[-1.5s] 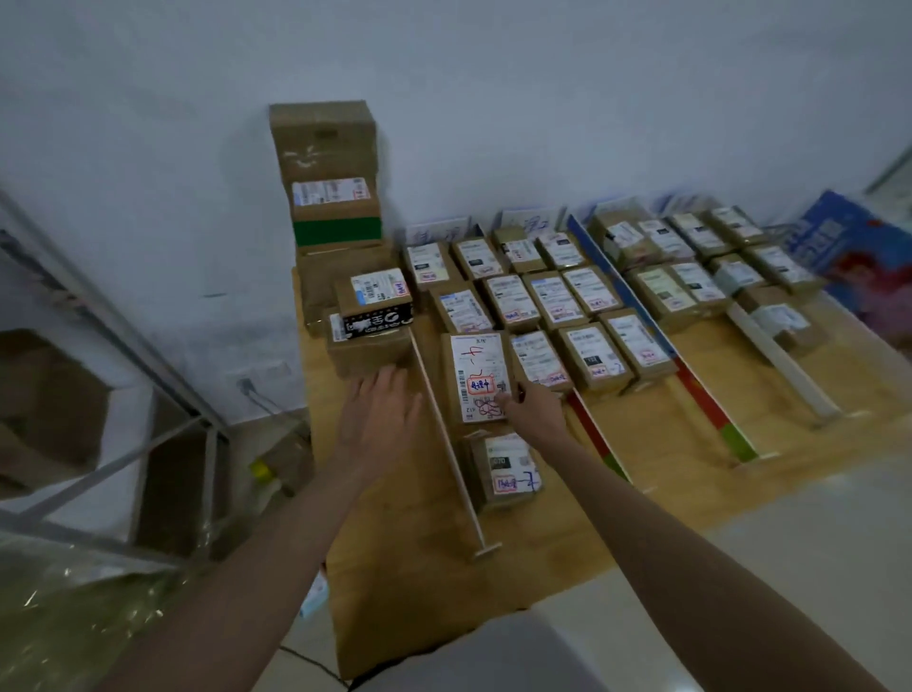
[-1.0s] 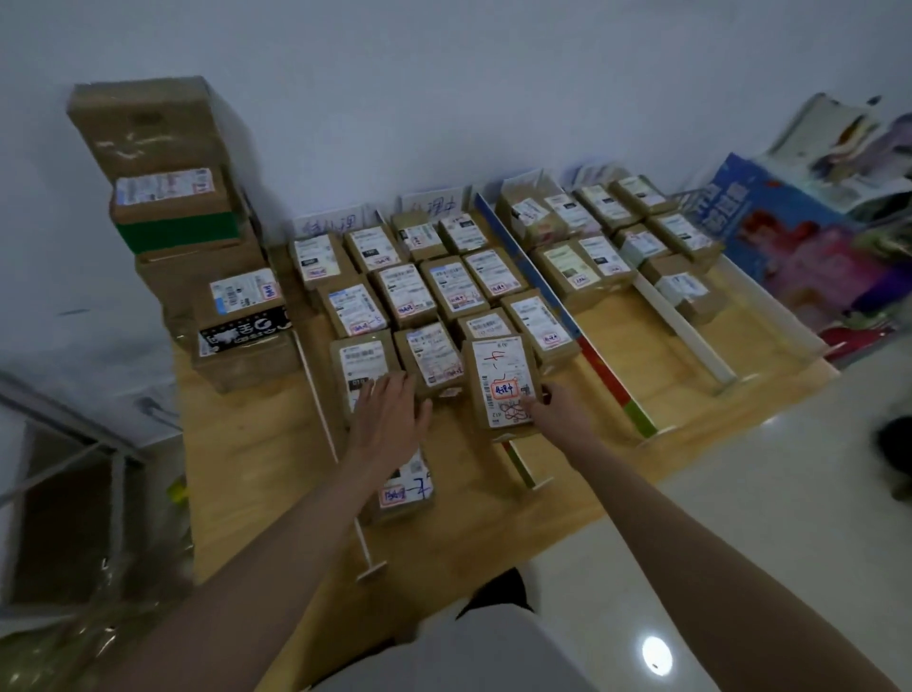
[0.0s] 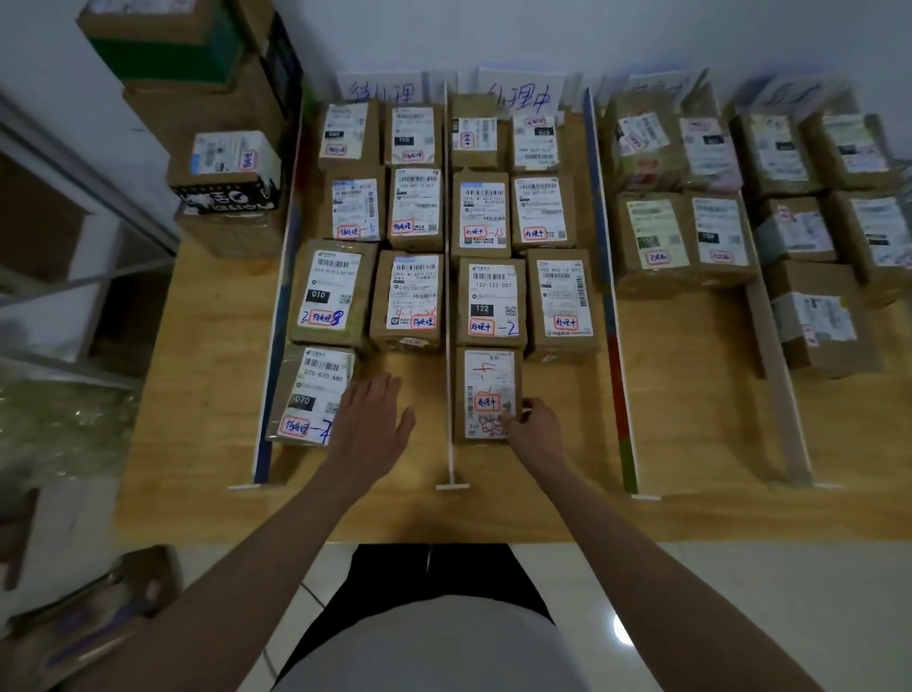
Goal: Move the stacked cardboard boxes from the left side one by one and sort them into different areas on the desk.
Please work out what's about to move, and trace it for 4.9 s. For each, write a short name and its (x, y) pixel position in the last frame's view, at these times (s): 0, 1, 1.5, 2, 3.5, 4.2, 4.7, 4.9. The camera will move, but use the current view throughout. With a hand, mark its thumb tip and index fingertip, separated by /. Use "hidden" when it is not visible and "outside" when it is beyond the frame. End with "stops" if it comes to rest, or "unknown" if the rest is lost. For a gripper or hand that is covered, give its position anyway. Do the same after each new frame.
small box with black printed side and blue-marked label: (225, 171) (225, 171) (225, 171) (229, 171) (183, 213) (330, 351) (406, 396) (414, 393)
left hand: (409, 409)/(394, 387) (201, 319)/(180, 288) (104, 242)/(95, 217) (161, 161)/(154, 160) (132, 192)/(142, 222) (305, 346)/(298, 376) (392, 399)/(376, 403) (403, 401)/(379, 399)
right hand: (504, 414)/(517, 407) (350, 290)/(366, 250) (236, 226)/(258, 196) (228, 144)/(251, 127) (234, 198)/(261, 169) (420, 351)/(446, 320) (481, 398)/(492, 371) (487, 401)/(499, 373)

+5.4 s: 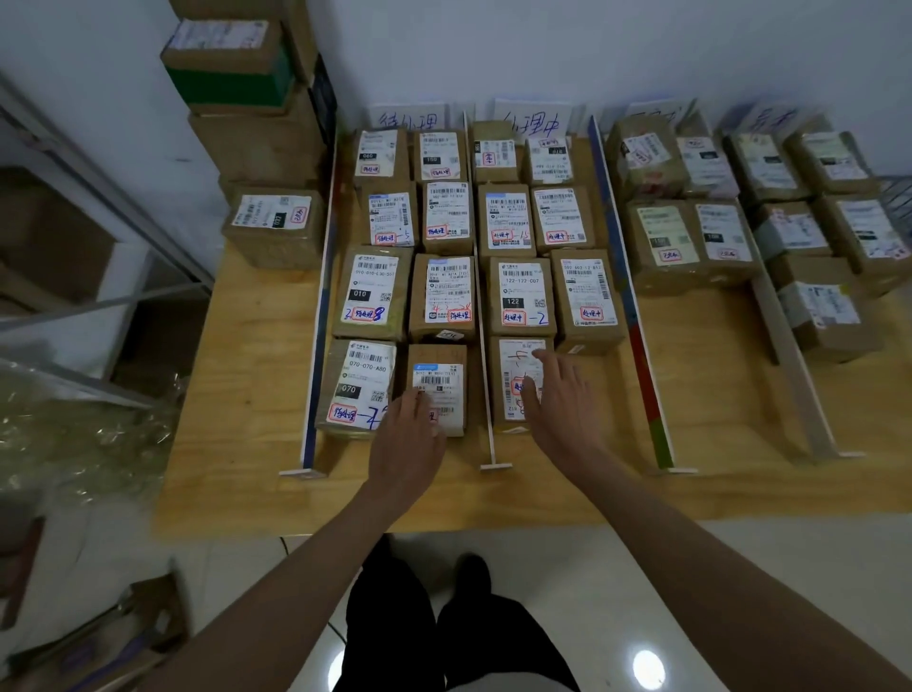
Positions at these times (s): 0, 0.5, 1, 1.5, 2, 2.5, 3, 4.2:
cardboard box with 032 label: (275, 224) (275, 224) (275, 224) (275, 224) (275, 224) (273, 218) (246, 256) (362, 237)
left hand: (439, 428)/(424, 395) (391, 425)/(372, 404) (324, 371)/(311, 344) (176, 280)/(159, 254) (193, 228)/(189, 216) (238, 244)/(236, 227) (231, 259)/(204, 225) (278, 230)/(277, 214)
right hand: (528, 377)/(536, 352) (523, 384)/(530, 358) (486, 350)/(491, 323) (348, 261)/(359, 225) (292, 230)/(301, 211) (299, 242)/(299, 207) (248, 272)/(246, 256) (374, 242)/(398, 257)

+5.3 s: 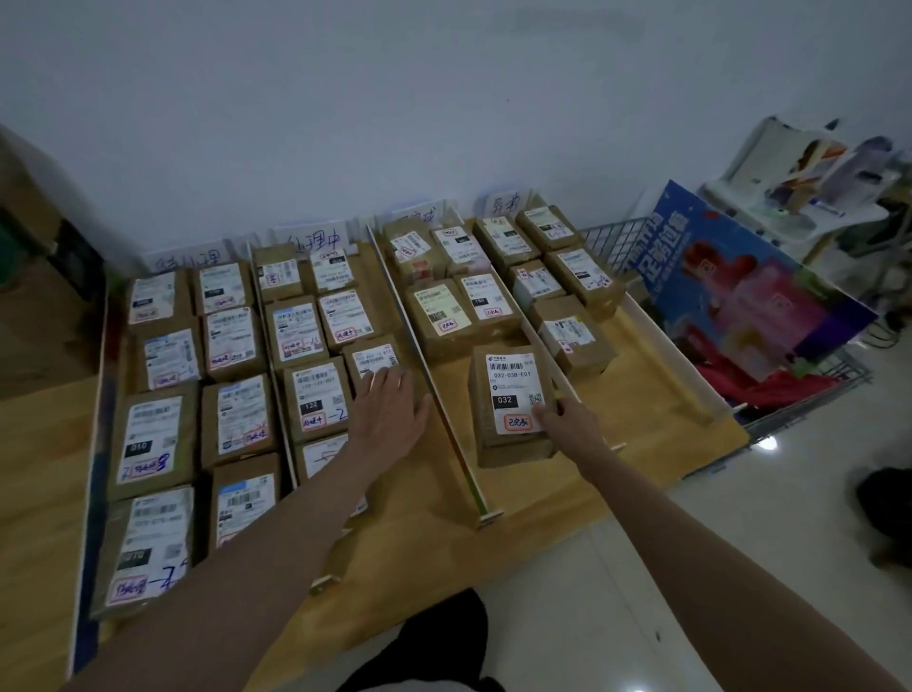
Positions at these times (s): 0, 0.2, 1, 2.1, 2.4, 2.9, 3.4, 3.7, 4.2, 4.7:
cardboard box with 032 label: (512, 402) (504, 384) (468, 369) stops
cardboard box with green tape: (14, 254) (14, 254) (14, 254) (14, 254) (14, 254) (14, 254) (14, 254) outside outside outside
left hand: (426, 394)/(405, 375) (433, 370)/(414, 355) (416, 372)/(393, 361) (119, 509)/(85, 489) outside outside outside outside outside outside
right hand: (541, 405)/(540, 408) (527, 386)/(529, 393) (485, 366)/(497, 367) (282, 422)/(283, 374) (119, 454)/(140, 403) outside outside outside outside outside

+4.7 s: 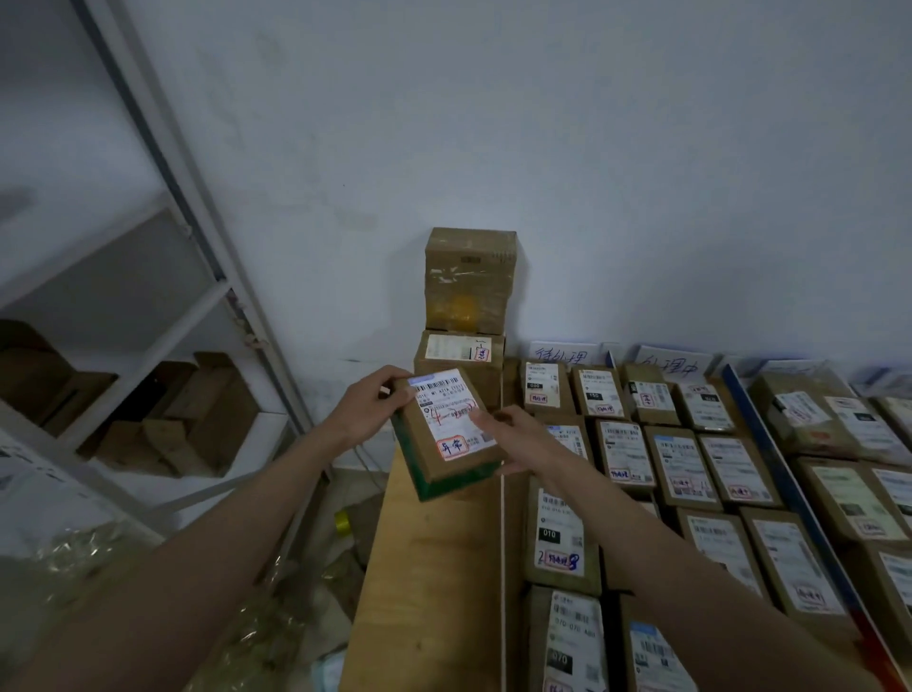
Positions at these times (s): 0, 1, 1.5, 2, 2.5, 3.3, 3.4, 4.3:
cardboard box with green tape: (446, 428) outside outside outside outside outside outside outside
left hand: (412, 385)/(414, 380) (715, 647)/(683, 587) outside outside outside outside outside outside
right hand: (472, 414)/(482, 419) outside outside outside outside outside outside outside

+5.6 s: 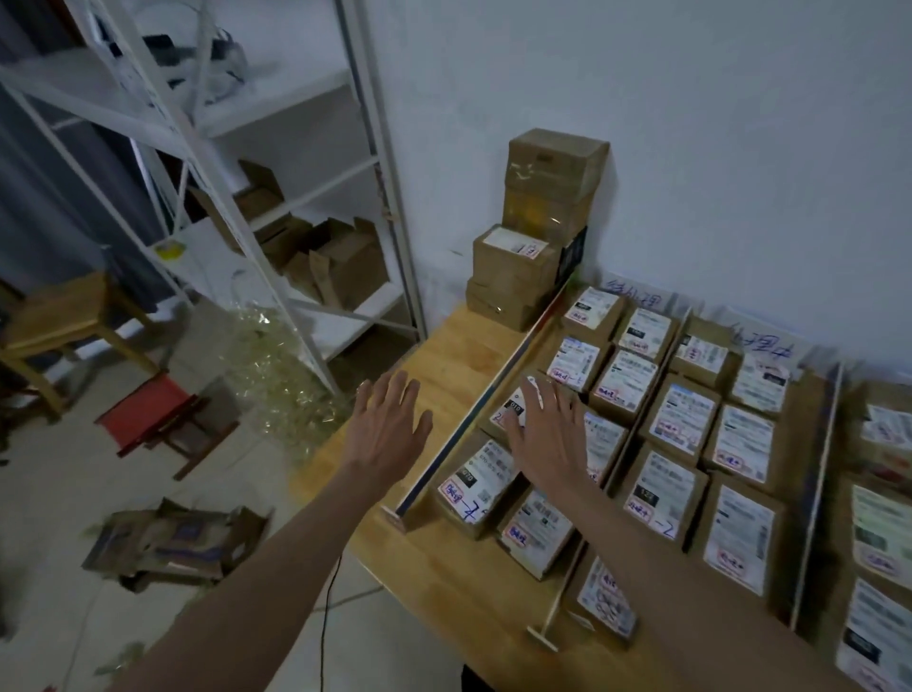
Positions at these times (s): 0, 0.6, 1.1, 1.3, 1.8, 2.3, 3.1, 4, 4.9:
cardboard box with faded label marked 5: (514, 261) (514, 261) (514, 261) (514, 261) (509, 258) (475, 307) (622, 406) outside outside
left hand: (430, 407)/(416, 378) (438, 315)/(431, 300) (464, 241)/(460, 233) (480, 233)/(472, 231) (480, 230)/(473, 235) (473, 261)/(474, 259) (554, 361)/(555, 355) outside/(864, 682) outside/(890, 648)
right hand: (513, 409)/(525, 387) (522, 331)/(538, 324) (526, 259)/(545, 259) (537, 245)/(552, 255) (528, 250)/(542, 255) (486, 298)/(500, 312) (646, 418)/(638, 449) outside outside

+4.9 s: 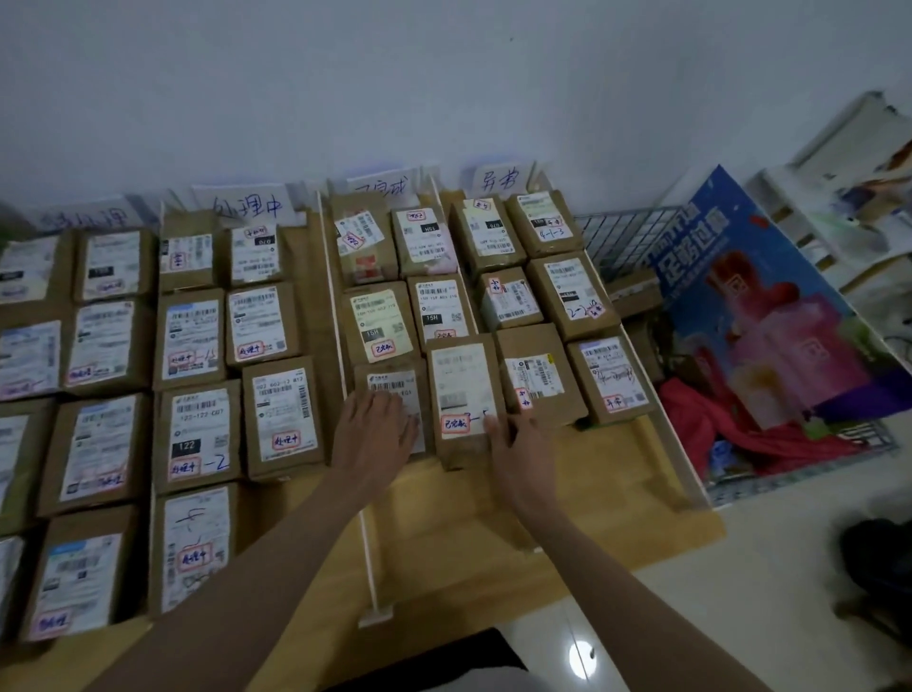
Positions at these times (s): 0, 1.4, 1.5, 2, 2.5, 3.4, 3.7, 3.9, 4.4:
left hand: (409, 417)/(394, 414) (360, 372)/(328, 345) (319, 403)/(284, 368) outside outside outside outside outside outside
right hand: (488, 412)/(491, 423) (483, 330)/(482, 292) (436, 350)/(432, 307) (123, 552)/(126, 470) outside outside outside outside outside

